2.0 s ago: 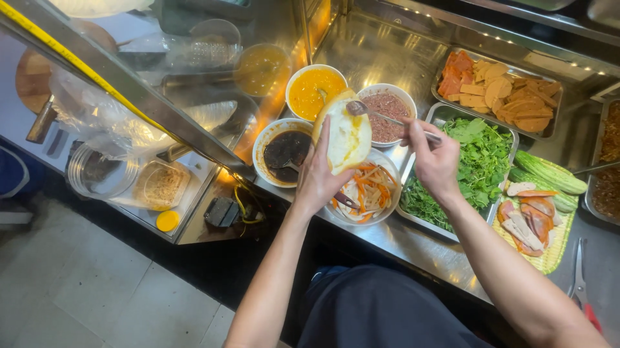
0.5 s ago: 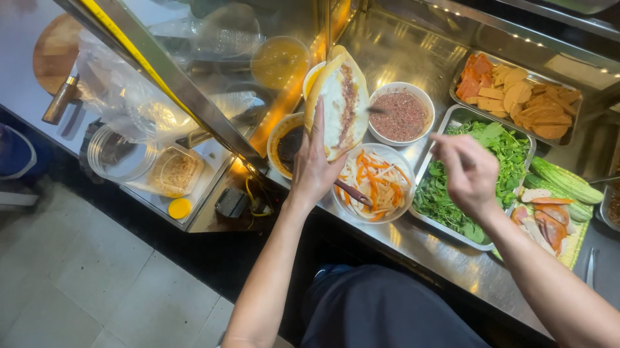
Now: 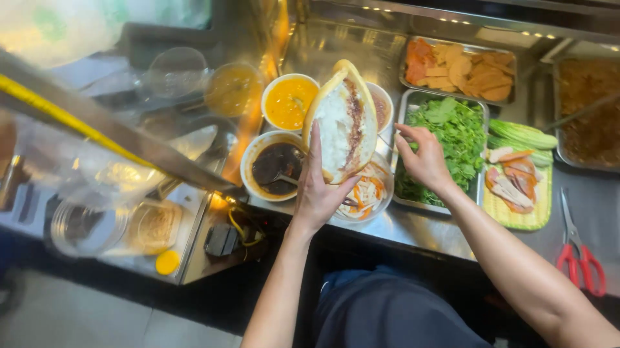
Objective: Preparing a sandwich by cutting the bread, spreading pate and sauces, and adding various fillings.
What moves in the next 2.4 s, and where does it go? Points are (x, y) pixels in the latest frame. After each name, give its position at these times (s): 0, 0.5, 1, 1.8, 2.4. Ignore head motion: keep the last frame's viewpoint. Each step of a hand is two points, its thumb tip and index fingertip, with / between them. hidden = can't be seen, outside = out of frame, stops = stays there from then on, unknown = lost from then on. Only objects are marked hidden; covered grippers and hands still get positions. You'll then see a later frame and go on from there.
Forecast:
bread roll: (341, 122) (485, 184) (615, 233) (580, 215) (570, 210)
metal pate spoon: (387, 143) (379, 138) (371, 133) stops
left hand: (360, 178)/(312, 120) (511, 243)/(504, 170) outside (616, 270)/(600, 205) (604, 261)/(579, 200)
right hand: (397, 140)/(396, 125) outside outside outside outside

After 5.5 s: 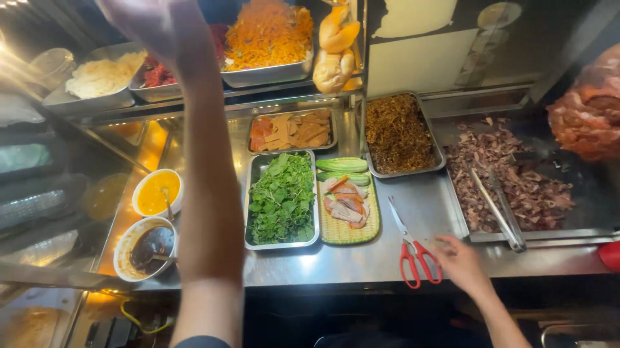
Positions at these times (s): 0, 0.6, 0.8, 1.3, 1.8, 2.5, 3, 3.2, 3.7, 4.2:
bread roll: hidden (331, 186) (312, 177) (328, 179) (382, 200) (387, 213) (374, 211) (351, 215) (230, 223) (130, 255)
red-handled scissors: (411, 246) (404, 239) (406, 248) (412, 232) (419, 246) stops
right hand: (432, 244)/(434, 238) (405, 269)/(420, 246) (403, 257)/(408, 255) (421, 257)/(429, 236) (400, 222)/(419, 182) (404, 228)/(411, 180) (384, 223)/(379, 180) (364, 221)/(353, 189) (249, 233)/(240, 183) (159, 253)/(148, 208)

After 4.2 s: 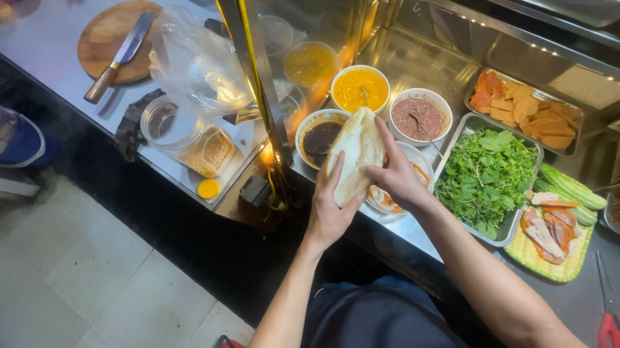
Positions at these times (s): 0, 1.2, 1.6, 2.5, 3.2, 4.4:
bread roll: (355, 155) (331, 134) (329, 137) (345, 114) (335, 109) (366, 125)
metal butter spoon: (365, 97) (382, 105) (377, 106) (388, 128) (383, 139) hidden
left hand: (367, 195)/(344, 150) (351, 166)/(313, 129) (348, 167)/(310, 132) (350, 158)/(337, 106) (336, 159)/(327, 106) (375, 166)/(356, 120)
right hand: (367, 167)/(382, 115) (391, 106)/(387, 103) (396, 102)/(389, 102) (407, 128)/(400, 131) (405, 147)/(395, 140) (431, 134)/(428, 131)

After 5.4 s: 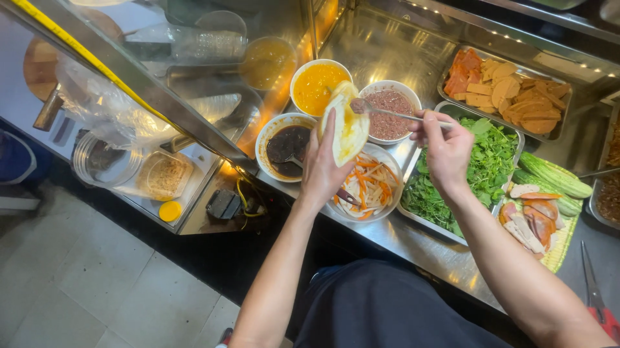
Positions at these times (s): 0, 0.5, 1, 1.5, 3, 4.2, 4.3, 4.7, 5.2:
bread roll: (345, 123) (334, 105) (337, 120) (325, 130) (322, 116) outside outside outside outside
metal pate spoon: (397, 114) (369, 171) (411, 92) (391, 132) (409, 109) (389, 137) stops
left hand: (351, 162)/(329, 107) (336, 154)/(321, 94) (334, 173)/(330, 116) (333, 173)/(308, 117) (344, 162)/(304, 106) outside outside outside (602, 327)/(600, 253)
right hand: (425, 116)/(415, 112) (397, 189)/(386, 183) (440, 88)/(429, 89) (405, 131)/(400, 131) (434, 124)/(425, 118) outside outside outside outside

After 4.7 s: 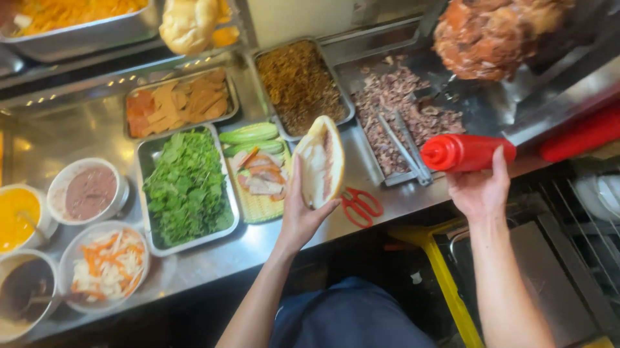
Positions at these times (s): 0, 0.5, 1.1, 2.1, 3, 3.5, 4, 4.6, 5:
bread roll: (320, 161) (288, 177) (272, 183) (85, 23) outside outside outside outside hidden
bread roll: hidden hidden hidden hidden hidden outside outside (166, 191) (208, 163)
red squeeze bottle: (467, 153) (324, 181) (308, 177) (373, 150) (533, 159) hidden hidden (474, 175) (474, 175)
red-handled scissors: (356, 203) (356, 203) (356, 203) (356, 203) (356, 203) (356, 203) (356, 203) (338, 191) (349, 196)
left hand: (339, 199)/(295, 155) (316, 215)/(269, 173) (305, 217)/(252, 179) (151, 80)/outside outside outside outside (103, 165)/(136, 147) (175, 154)/(208, 146)
right hand: (505, 149)/(476, 139) (341, 186)/(357, 163) (330, 171)/(349, 148) (407, 129)/(392, 134) (502, 145)/(490, 146) unknown

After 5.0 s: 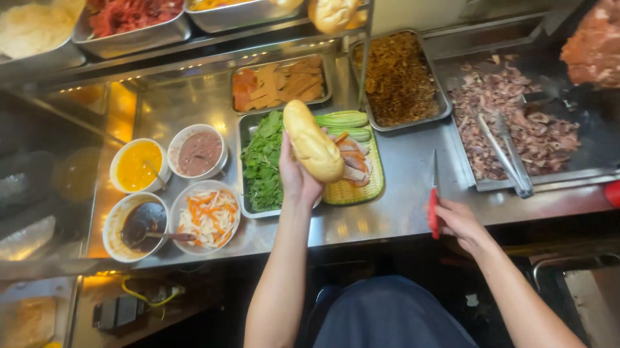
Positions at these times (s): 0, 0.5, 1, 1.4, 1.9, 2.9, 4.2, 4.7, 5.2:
bread roll: (312, 141) (307, 128) (326, 136) (318, 132) (315, 132) (337, 144) (375, 164) (302, 177) (193, 225)
red-handled scissors: (434, 196) (379, 220) (365, 200) (361, 203) (357, 184) (362, 166) (432, 179) stops
left hand: (287, 129)/(314, 126) (274, 119)/(299, 118) (298, 125)/(312, 125) (285, 125)/(301, 121) (294, 132)/(302, 118) (316, 144)/(313, 128) (354, 173)/(342, 145) (296, 203)/(283, 168) (189, 254)/(171, 227)
right hand: (426, 207)/(430, 201) (393, 230)/(378, 233) (375, 208)/(370, 219) (360, 211)/(360, 222) (369, 186)/(364, 210) (362, 166)/(371, 205) (383, 155)/(396, 121) (305, 190)/(300, 148) (206, 221)/(194, 181)

